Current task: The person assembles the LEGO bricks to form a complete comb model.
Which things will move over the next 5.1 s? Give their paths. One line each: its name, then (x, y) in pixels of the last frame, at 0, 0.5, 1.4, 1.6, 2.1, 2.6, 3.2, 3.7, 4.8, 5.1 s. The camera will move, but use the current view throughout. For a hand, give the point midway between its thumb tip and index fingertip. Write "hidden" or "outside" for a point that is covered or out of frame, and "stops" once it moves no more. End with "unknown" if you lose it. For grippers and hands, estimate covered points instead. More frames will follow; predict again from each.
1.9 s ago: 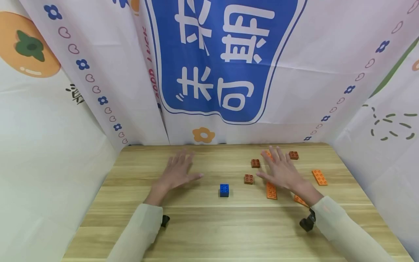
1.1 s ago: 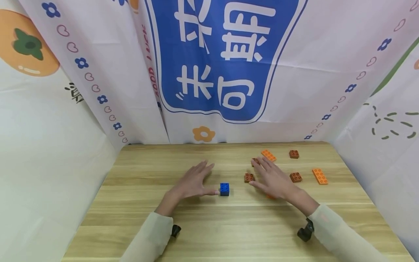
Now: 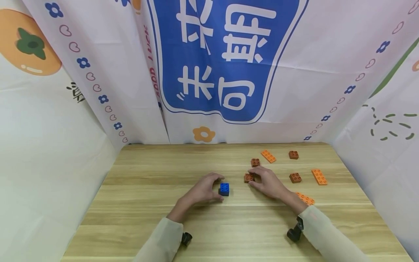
brown square LEGO brick: (249, 178) (248, 178) (239, 178) (236, 179) (231, 182) (228, 184) (226, 184) stops
right hand: (243, 176) (241, 178) (233, 179) (231, 180) (226, 183) (222, 185) (220, 185) stops

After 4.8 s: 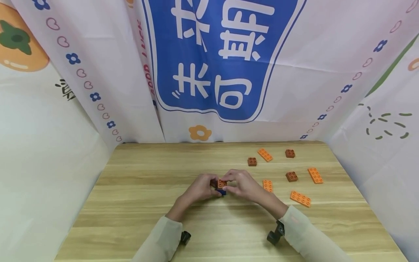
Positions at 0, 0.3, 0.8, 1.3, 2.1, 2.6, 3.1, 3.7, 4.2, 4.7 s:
right hand: (216, 184) (215, 185) (215, 184) (219, 183) (245, 183) (260, 187) (261, 189) (261, 193) (258, 194) (253, 193)

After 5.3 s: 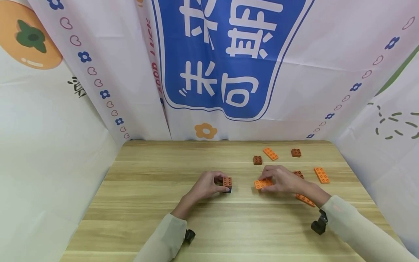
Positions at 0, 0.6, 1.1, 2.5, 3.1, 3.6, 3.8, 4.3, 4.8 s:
orange flat LEGO plate: (263, 185) (255, 183) (248, 181) (232, 179) stops
right hand: (254, 186) (247, 185) (239, 184) (223, 181) stops

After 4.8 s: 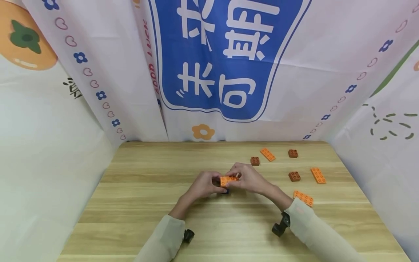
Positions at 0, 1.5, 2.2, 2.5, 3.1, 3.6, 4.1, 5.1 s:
brown square LEGO brick: (255, 161) (255, 161) (255, 161) (255, 161) (255, 163) (255, 164) (253, 165) (245, 168)
right hand: (219, 181) (246, 165) (248, 161) (249, 161) (249, 162) (249, 164) (247, 165) (238, 169)

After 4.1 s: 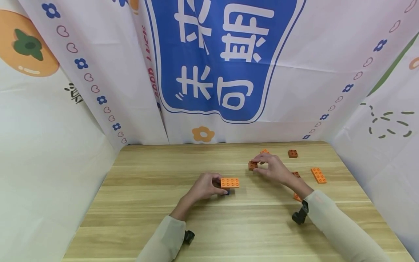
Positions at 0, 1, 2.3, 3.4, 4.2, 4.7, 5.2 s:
brown square LEGO brick: (253, 165) (244, 169) (230, 177) (226, 179) stops
right hand: (247, 166) (238, 170) (223, 178) (219, 180) stops

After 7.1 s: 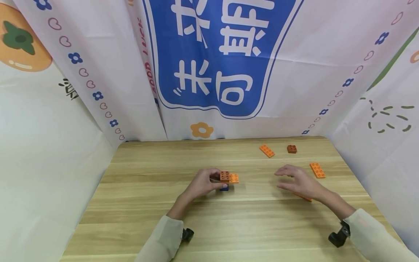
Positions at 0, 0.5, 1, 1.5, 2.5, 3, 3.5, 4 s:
orange flat LEGO plate: (304, 197) (304, 197) (304, 197) (302, 191) (295, 189) (288, 185) (280, 185) (273, 184)
right hand: (269, 179) (280, 185) (287, 190) (290, 191) (283, 188) (275, 185) (268, 185) (260, 184)

